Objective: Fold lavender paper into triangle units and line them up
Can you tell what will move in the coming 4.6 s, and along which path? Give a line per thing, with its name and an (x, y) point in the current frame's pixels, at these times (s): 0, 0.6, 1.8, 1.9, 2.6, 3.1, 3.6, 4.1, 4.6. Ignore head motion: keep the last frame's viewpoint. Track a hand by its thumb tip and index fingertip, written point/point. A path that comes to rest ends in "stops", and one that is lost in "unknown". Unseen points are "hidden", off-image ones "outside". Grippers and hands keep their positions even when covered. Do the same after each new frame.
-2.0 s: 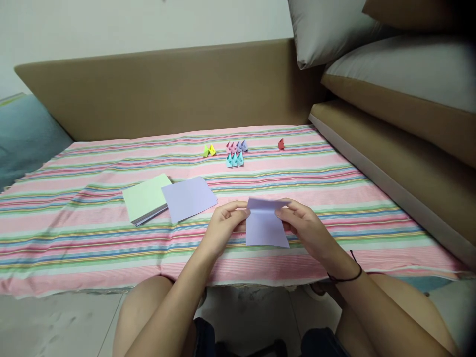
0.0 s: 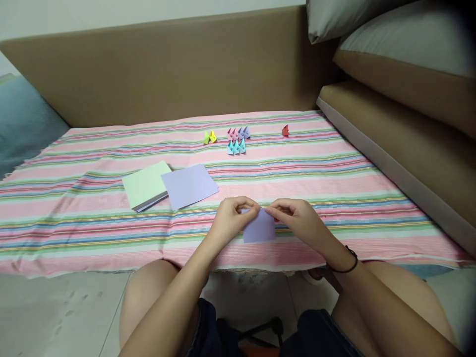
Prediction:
small lavender folding paper: (260, 226) (278, 200) (268, 210) stops
left hand: (261, 209)/(261, 212) (255, 198)/(254, 199) (263, 202)/(258, 203) (261, 201)/(259, 202) (262, 203)/(261, 204) (258, 200)/(257, 201) (262, 201)/(261, 203) (259, 200)/(261, 205) (261, 202)/(264, 206)
right hand: (267, 209)/(266, 218) (289, 190)/(286, 195) (277, 196)/(272, 198) (276, 197)/(272, 198) (273, 202)/(273, 201) (277, 199)/(279, 200) (278, 199)/(280, 200) (281, 201)/(277, 204) (284, 207)/(287, 207)

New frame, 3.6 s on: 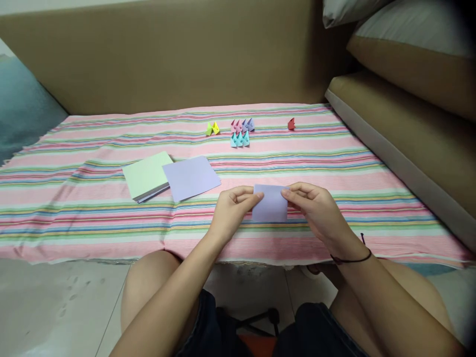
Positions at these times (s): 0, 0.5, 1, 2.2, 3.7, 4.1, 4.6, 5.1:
small lavender folding paper: (270, 203) (270, 206) (272, 206) (271, 207) (273, 201) (275, 203) (263, 215) (258, 216)
left hand: (266, 194)/(265, 197) (263, 193)/(265, 199) (266, 196)/(269, 199) (261, 192)/(266, 198) (258, 190)/(259, 201) (259, 191)/(261, 202) (263, 202)/(267, 209) (258, 201)/(261, 208)
right hand: (283, 192)/(285, 194) (286, 195)/(282, 198) (289, 201)/(292, 201) (287, 200)/(289, 202) (291, 187)/(290, 194) (292, 187)/(291, 194) (274, 219)/(280, 224) (267, 222)/(279, 225)

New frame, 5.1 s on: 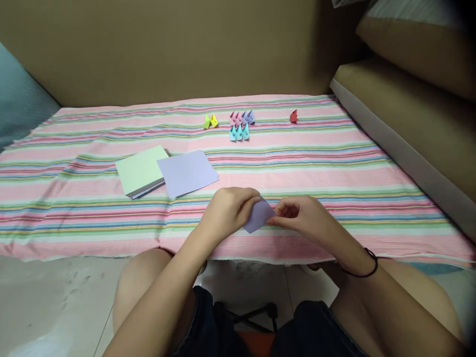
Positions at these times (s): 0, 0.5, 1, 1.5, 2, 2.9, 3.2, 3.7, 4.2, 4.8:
small lavender folding paper: (257, 214) (256, 215) (266, 182) (264, 181) (268, 174) (252, 200) (253, 201) (248, 201) (255, 190) (259, 189)
left hand: (257, 198)/(261, 205) (255, 196)/(258, 203) (249, 175)/(256, 172) (273, 197)/(265, 195) (268, 193)/(260, 187) (262, 188)/(263, 190) (263, 189)/(262, 191) (254, 184)/(255, 190) (269, 196)/(263, 195) (269, 202)/(262, 201)
right hand: (266, 221)/(279, 223) (270, 219)/(273, 221) (279, 197)/(284, 206) (276, 194)/(279, 200) (282, 189)/(282, 196) (263, 217)/(276, 226) (263, 219)/(272, 230) (273, 214)/(261, 221) (266, 206)/(268, 215) (276, 197)/(278, 190)

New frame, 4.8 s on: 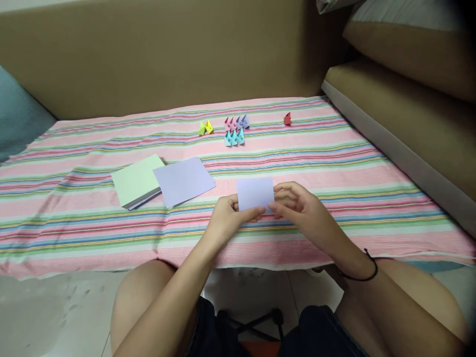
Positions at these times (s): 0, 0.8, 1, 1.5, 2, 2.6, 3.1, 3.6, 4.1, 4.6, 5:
small lavender folding paper: (256, 195) (260, 192) (264, 191) (266, 202) (261, 204) (268, 215) (260, 218) (255, 221) stops
left hand: (266, 209)/(260, 207) (267, 208)/(250, 172) (263, 208)/(259, 187) (261, 199)/(255, 210) (257, 200)/(245, 189) (260, 222)/(266, 210) (267, 235)/(260, 215) stops
right hand: (273, 204)/(275, 195) (268, 211)/(265, 211) (275, 204)/(271, 205) (280, 198)/(273, 189) (272, 212)/(270, 197) (271, 201)/(270, 198) (277, 207)/(270, 201) (276, 228)/(266, 221) (276, 231)/(265, 226) stops

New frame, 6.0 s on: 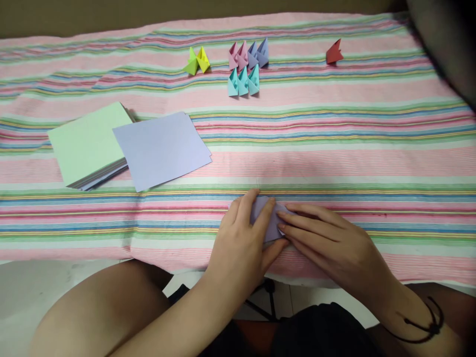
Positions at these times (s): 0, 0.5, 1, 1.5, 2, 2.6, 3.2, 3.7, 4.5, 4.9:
left hand: (283, 237)/(274, 199) (283, 235)/(275, 199) (284, 235)/(268, 194) (285, 236)/(272, 192) (272, 222)/(283, 206) (273, 221)/(282, 203) (276, 224)/(282, 204) (282, 228)/(285, 206) (282, 230)/(284, 206) (281, 230)/(278, 202)
right hand: (298, 238)/(279, 229) (297, 239)/(278, 229) (295, 238)/(278, 227) (295, 238)/(278, 227) (300, 240)/(287, 231) (302, 236)/(287, 230) (301, 234)/(287, 231) (303, 235)/(286, 234) (300, 229)/(280, 219) (298, 230)/(280, 219)

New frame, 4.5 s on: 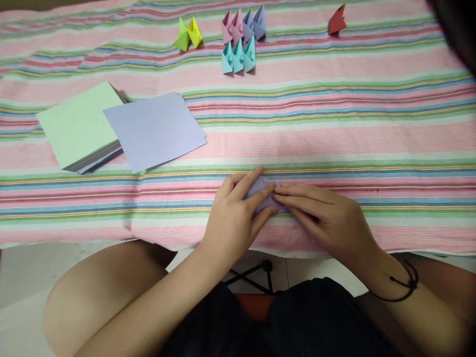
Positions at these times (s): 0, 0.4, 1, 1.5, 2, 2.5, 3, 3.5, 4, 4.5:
small lavender folding paper: (262, 194) (262, 194) (267, 197) (278, 196) (276, 195) (285, 198) (325, 225) (312, 225) (319, 236) (319, 240)
left hand: (274, 207)/(277, 185) (273, 207)/(271, 181) (274, 205)/(273, 178) (273, 205)/(272, 177) (273, 205)/(273, 179) (275, 205)/(295, 195) (311, 208)/(306, 204) (299, 193)/(294, 191) (311, 209)/(310, 201) (311, 212)/(310, 202)
right hand: (291, 206)/(273, 197) (290, 206)/(272, 197) (299, 202)/(275, 196) (311, 198)/(294, 191) (295, 201)/(291, 189) (300, 202)/(303, 202) (316, 199)/(311, 182) (315, 214)/(304, 202) (318, 223)/(310, 222) (319, 221)/(309, 217)

